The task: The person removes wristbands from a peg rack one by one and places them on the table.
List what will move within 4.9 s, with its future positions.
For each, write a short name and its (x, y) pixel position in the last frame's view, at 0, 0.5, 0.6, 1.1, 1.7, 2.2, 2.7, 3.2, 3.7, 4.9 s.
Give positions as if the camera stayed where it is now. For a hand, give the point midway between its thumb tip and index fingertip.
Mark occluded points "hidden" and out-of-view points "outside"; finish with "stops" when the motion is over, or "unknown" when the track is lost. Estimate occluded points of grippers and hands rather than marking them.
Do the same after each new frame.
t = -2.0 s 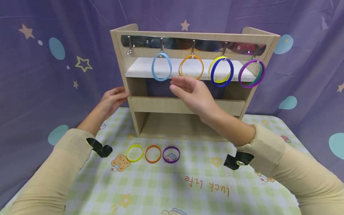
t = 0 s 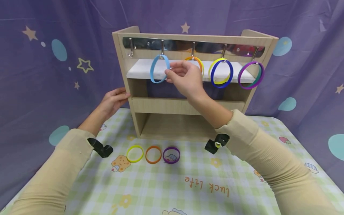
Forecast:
light blue wristband: (160, 69) (159, 69) (158, 73) (163, 94) (174, 113) (183, 128) (188, 143) (189, 152) (189, 155) (189, 156)
right hand: (163, 69) (162, 66) (162, 69) (166, 87) (177, 106) (186, 123) (191, 140) (191, 148) (191, 150) (192, 123)

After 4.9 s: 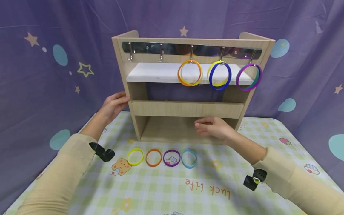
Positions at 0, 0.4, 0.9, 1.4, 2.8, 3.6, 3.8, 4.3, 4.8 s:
orange wristband: (190, 73) (190, 73) (190, 73) (188, 72) (188, 88) (196, 117) (200, 125) (208, 142) (207, 156)
right hand: (192, 125) (189, 111) (189, 93) (186, 85) (191, 88) (199, 113) (202, 121) (209, 137) (207, 152)

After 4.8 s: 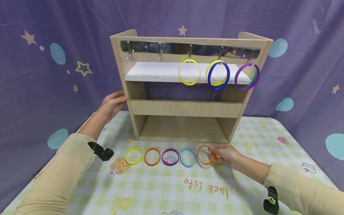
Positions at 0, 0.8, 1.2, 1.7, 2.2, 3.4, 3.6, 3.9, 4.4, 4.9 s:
yellow wristband: (190, 72) (190, 72) (190, 72) (190, 72) (190, 72) (185, 71) (179, 77) (168, 97) (161, 124) (155, 144)
right hand: (205, 151) (207, 146) (198, 129) (189, 105) (189, 89) (184, 80) (180, 83) (171, 99) (162, 121) (156, 139)

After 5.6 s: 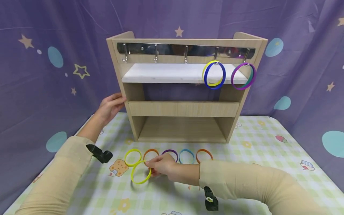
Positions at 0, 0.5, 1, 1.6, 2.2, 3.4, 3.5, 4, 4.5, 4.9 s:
yellow wristband: (141, 172) (128, 178) stops
dark blue wristband: (215, 75) (215, 75) (215, 75) (215, 75) (215, 75) (216, 74) (217, 72) (222, 67) (205, 79) (186, 103)
right hand: (141, 166) (130, 174) (129, 174) (148, 161) (176, 128) (216, 81) (218, 80) (220, 74) (208, 83) (191, 102)

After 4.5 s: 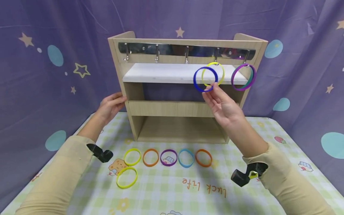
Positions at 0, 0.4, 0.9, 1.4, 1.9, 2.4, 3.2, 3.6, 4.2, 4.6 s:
dark blue wristband: (205, 79) (187, 103) (171, 127) (165, 148) (156, 170) (149, 177) stops
right hand: (208, 84) (192, 102) (175, 125) (167, 144) (159, 165) (152, 173) (164, 164) (174, 142) (192, 110) (207, 93)

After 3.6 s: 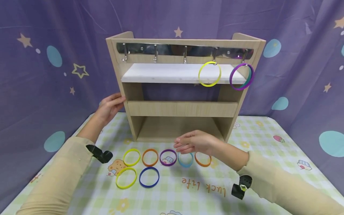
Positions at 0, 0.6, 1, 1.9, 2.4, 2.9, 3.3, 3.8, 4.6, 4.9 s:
yellow wristband: (210, 74) (210, 74) (210, 74) (216, 74) (216, 73) (213, 95) (195, 115) (188, 131) (173, 155) (171, 164)
right hand: (173, 142) (191, 109) (205, 93) (211, 82) (214, 80) (203, 90) (188, 111) (181, 130) (172, 149) (171, 158)

